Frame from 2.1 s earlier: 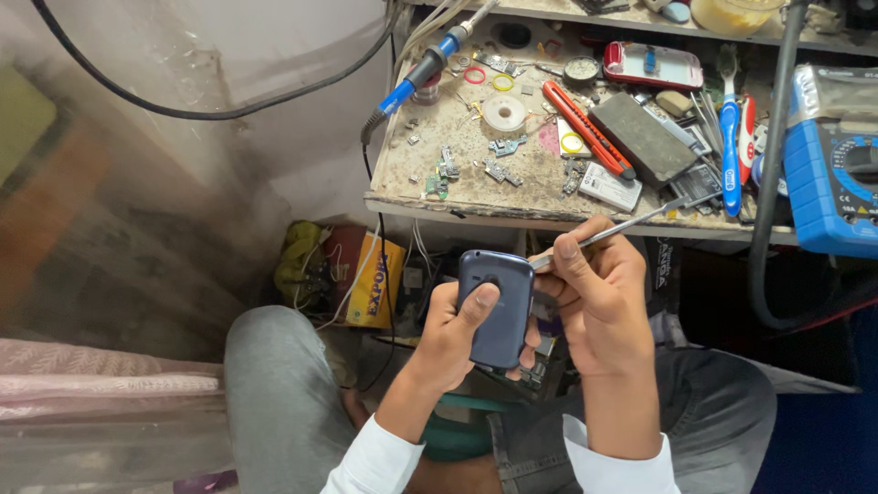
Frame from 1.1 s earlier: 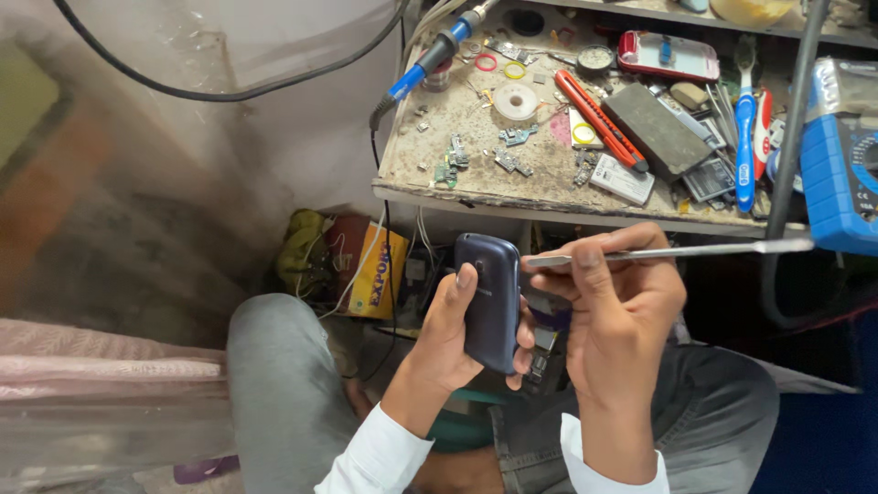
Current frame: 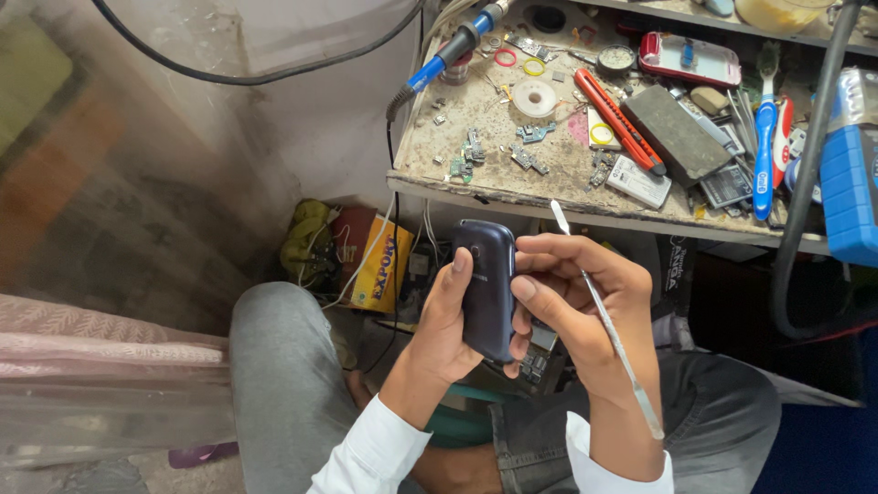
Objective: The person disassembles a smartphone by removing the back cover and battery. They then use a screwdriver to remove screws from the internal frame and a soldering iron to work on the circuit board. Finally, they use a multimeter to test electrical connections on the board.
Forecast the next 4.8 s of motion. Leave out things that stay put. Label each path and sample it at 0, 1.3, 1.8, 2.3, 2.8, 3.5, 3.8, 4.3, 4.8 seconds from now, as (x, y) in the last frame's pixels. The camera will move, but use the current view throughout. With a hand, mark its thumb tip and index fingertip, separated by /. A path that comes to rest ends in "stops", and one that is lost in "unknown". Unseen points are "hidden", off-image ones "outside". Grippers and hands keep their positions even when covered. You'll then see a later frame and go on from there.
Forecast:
dark blue smartphone body: (491, 291) (491, 286) (491, 283) (501, 291) (495, 285) (490, 282) (493, 284) (486, 276) (479, 275)
dark blue phone back cover: (486, 291) (487, 286) (488, 283) (496, 291) (490, 284) (484, 282) (486, 284) (474, 277) (468, 274)
metal pry tool: (606, 320) (670, 266) (673, 251) (611, 230) (604, 228) (644, 240) (645, 241) (644, 245) (638, 253)
left hand: (450, 249)/(519, 265) (451, 251)/(523, 274) (466, 256)/(518, 278) (464, 251)/(533, 279) (459, 246)/(505, 243) (538, 295)/(485, 243) (530, 296)/(497, 234) (500, 280)/(465, 219) (469, 260)/(444, 211)
right hand: (520, 285)/(523, 247) (567, 246)/(580, 241) (568, 242)/(580, 243) (565, 240)/(563, 247) (558, 237)/(556, 240) (548, 252)/(555, 255) (546, 252)/(553, 255) (548, 240)/(556, 244) (531, 247)/(538, 251)

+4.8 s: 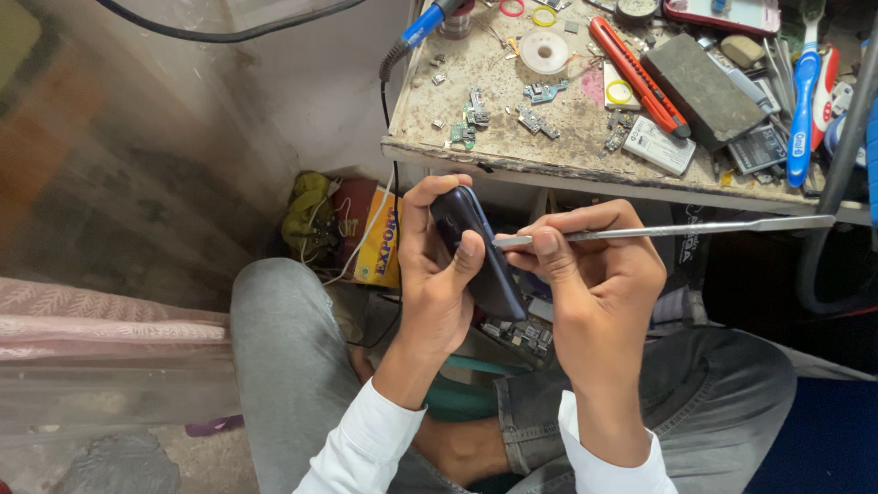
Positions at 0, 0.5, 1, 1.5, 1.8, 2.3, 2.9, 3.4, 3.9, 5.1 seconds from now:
dark blue smartphone body: (486, 254) (482, 249) (478, 249) (459, 251) (455, 252) (456, 245) (446, 247) (446, 249) (444, 239) (459, 229)
dark blue phone back cover: (473, 254) (471, 253) (466, 255) (449, 247) (447, 249) (446, 243) (439, 243) (439, 245) (430, 238) (420, 267)
metal pry tool: (664, 231) (651, 217) (616, 200) (633, 224) (621, 229) (603, 251) (615, 227) (610, 223) (623, 229) (585, 294)
left hand: (475, 238)/(448, 184) (501, 258)/(457, 198) (492, 253)/(449, 195) (466, 235)/(420, 184) (464, 233)/(417, 184) (472, 228)/(424, 189) (458, 226)/(406, 183) (461, 228)/(410, 184) (447, 215)/(396, 182) (397, 240)/(383, 177)
right hand: (543, 224)/(551, 228) (520, 236)/(538, 232) (519, 228)/(527, 228) (526, 230)/(536, 235) (510, 236)/(520, 242) (487, 248)/(503, 249) (504, 246)/(516, 246) (490, 255)/(505, 251) (500, 243)/(516, 241) (505, 232)/(501, 223)

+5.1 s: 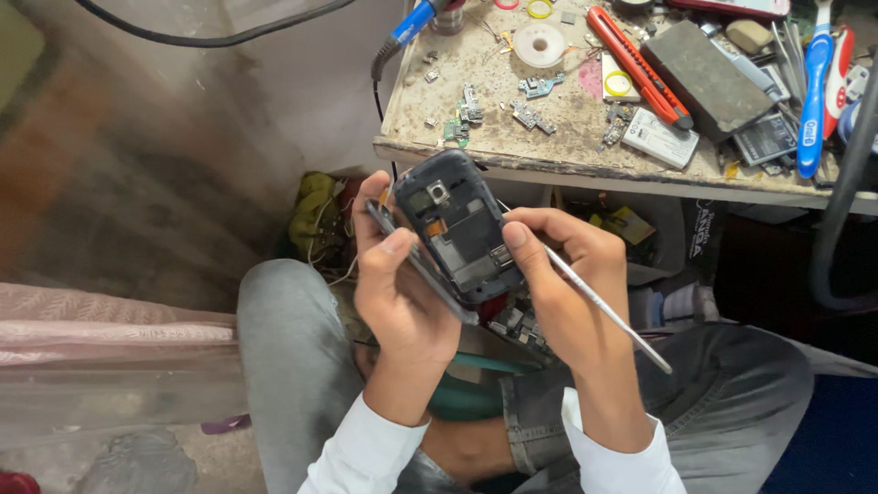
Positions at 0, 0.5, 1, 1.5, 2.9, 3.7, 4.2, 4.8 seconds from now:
dark blue smartphone body: (460, 226) (498, 214) (527, 197) (540, 189) (590, 186) (556, 229) (558, 233) (518, 205)
dark blue phone back cover: (423, 265) (413, 261) (427, 271) (470, 267) (478, 83) stops
metal pry tool: (590, 292) (649, 282) (685, 282) (705, 294) (740, 305) (710, 294) (702, 307) (618, 335)
black phone inner frame: (460, 226) (498, 214) (527, 197) (540, 189) (590, 186) (556, 229) (558, 233) (518, 205)
left hand: (396, 238)/(383, 175) (363, 239)/(385, 162) (385, 243)/(416, 185) (459, 248)/(451, 194) (600, 187)/(596, 145) (559, 226)/(565, 197) (560, 228)/(567, 197) (487, 189)/(522, 141)
right hand: (507, 229)/(504, 220) (551, 221)/(535, 213) (593, 204)/(567, 197) (607, 203)/(585, 193) (649, 205)/(628, 193) (617, 207)/(594, 205) (620, 207)/(596, 212) (552, 272)/(567, 245)

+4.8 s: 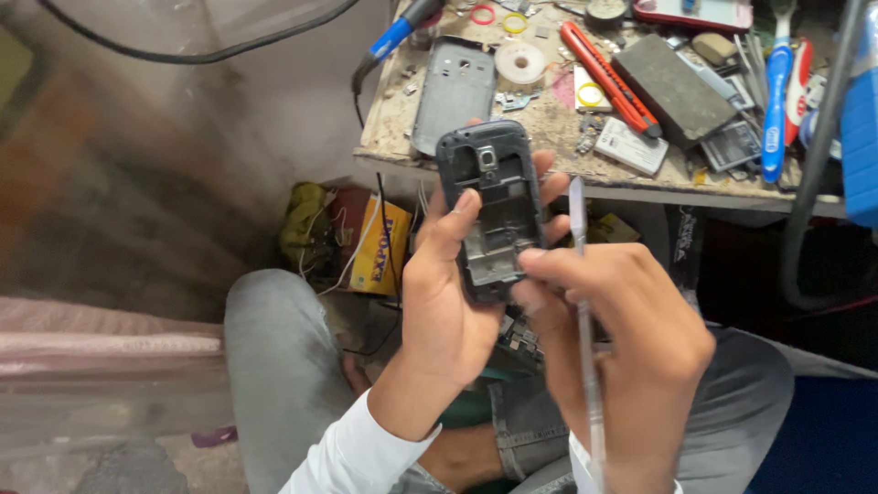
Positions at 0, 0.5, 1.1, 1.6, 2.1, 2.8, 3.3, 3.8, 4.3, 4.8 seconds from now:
dark blue smartphone body: (494, 213) (486, 222) (469, 210) (467, 210) (468, 208) (459, 210) (443, 214) (432, 230) (423, 230) (438, 234)
metal pry tool: (587, 336) (527, 356) (678, 356) (682, 336) (674, 333) (674, 329) (683, 298) (683, 277) (669, 353) (677, 247)
black phone inner frame: (494, 213) (486, 222) (469, 210) (467, 210) (468, 208) (459, 210) (443, 214) (432, 227) (423, 227) (438, 232)
left hand: (462, 198)/(497, 151) (416, 188)/(465, 125) (381, 180)/(431, 131) (373, 179)/(432, 131) (381, 181)/(429, 130) (378, 192)/(408, 127) (394, 204)/(388, 148) (413, 215)/(361, 182) (416, 222)/(346, 191) (433, 218)/(368, 176)
right hand: (526, 277)/(537, 250) (512, 318)/(481, 269) (605, 325)/(591, 269) (583, 299)/(586, 290) (567, 297)/(580, 283) (580, 305)/(591, 296) (583, 275)/(587, 269) (598, 263)/(587, 267) (581, 296)/(589, 275) (611, 267)/(589, 265)

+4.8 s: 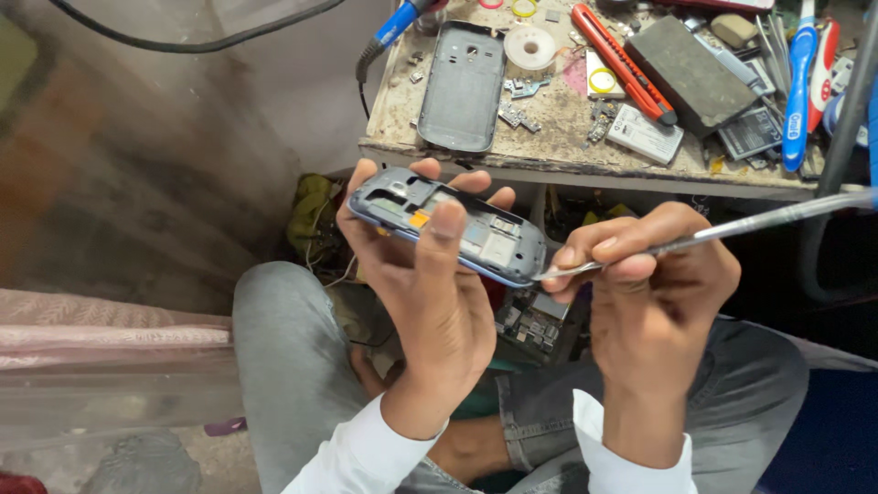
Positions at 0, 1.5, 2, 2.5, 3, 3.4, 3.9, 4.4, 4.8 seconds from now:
dark blue smartphone body: (450, 226) (530, 304) (543, 313) (542, 296) (551, 312) (542, 300) (535, 282) (521, 278) (509, 271)
metal pry tool: (702, 236) (776, 306) (764, 308) (755, 310) (741, 238) (734, 245) (709, 210) (697, 223) (699, 250)
black phone inner frame: (450, 224) (530, 304) (543, 313) (541, 301) (551, 314) (542, 300) (535, 282) (521, 278) (509, 271)
left hand: (446, 209)/(376, 167) (564, 326)/(581, 264) (581, 332)/(562, 284) (603, 313)/(568, 300) (606, 346)/(568, 311) (603, 320)/(561, 247) (555, 212)/(558, 204) (518, 209)/(532, 189) (509, 197)/(518, 176)
right hand: (633, 258)/(608, 256) (710, 292)/(741, 281) (692, 280)/(745, 285) (672, 272)/(723, 302) (659, 278)/(687, 286) (644, 265)/(673, 264) (624, 205)/(646, 202) (606, 220)/(632, 212) (598, 250)/(635, 230)

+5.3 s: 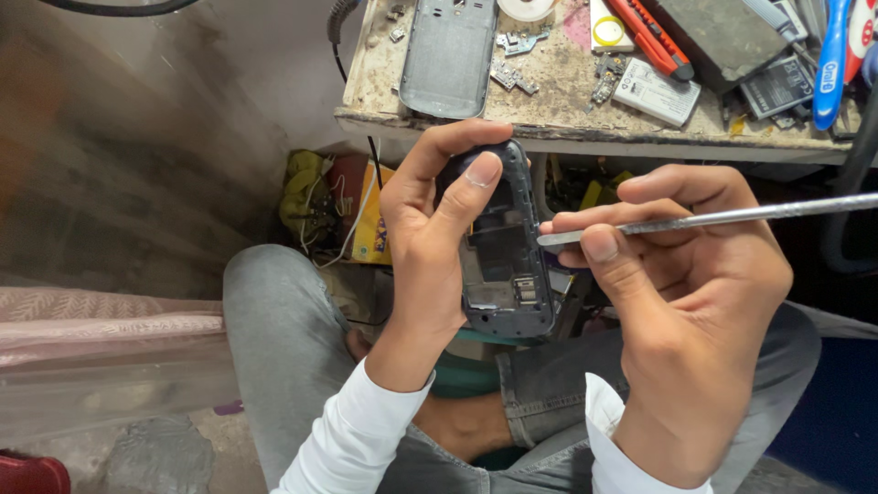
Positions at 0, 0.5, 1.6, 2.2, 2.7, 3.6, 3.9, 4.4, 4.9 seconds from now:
dark blue smartphone body: (499, 242) (488, 240) (441, 214) (505, 153) (590, 124) (525, 124) (491, 120) outside outside
metal pry tool: (707, 220) (658, 160) (660, 276) (701, 271) (762, 256) (723, 234) (680, 234) (584, 5) (589, 19)
black phone inner frame: (499, 242) (488, 240) (438, 214) (501, 150) (585, 120) (316, 219) (265, 248) (233, 246) (240, 230)
left hand: (495, 164)/(501, 147) (539, 191)/(505, 134) (448, 139)/(415, 110) (569, 79)/(495, 19) (654, 41)/outside (266, 148)/(251, 80) (207, 192)/(222, 125) (157, 183)/(176, 132) (166, 180)/(193, 108)
right hand: (589, 218)/(634, 189) (568, 210)/(575, 185) (580, 210)/(553, 194) (600, 170)/(521, 180) (667, 154)/(590, 173) (596, 146)/(550, 166) (558, 148)/(524, 156) outside outside

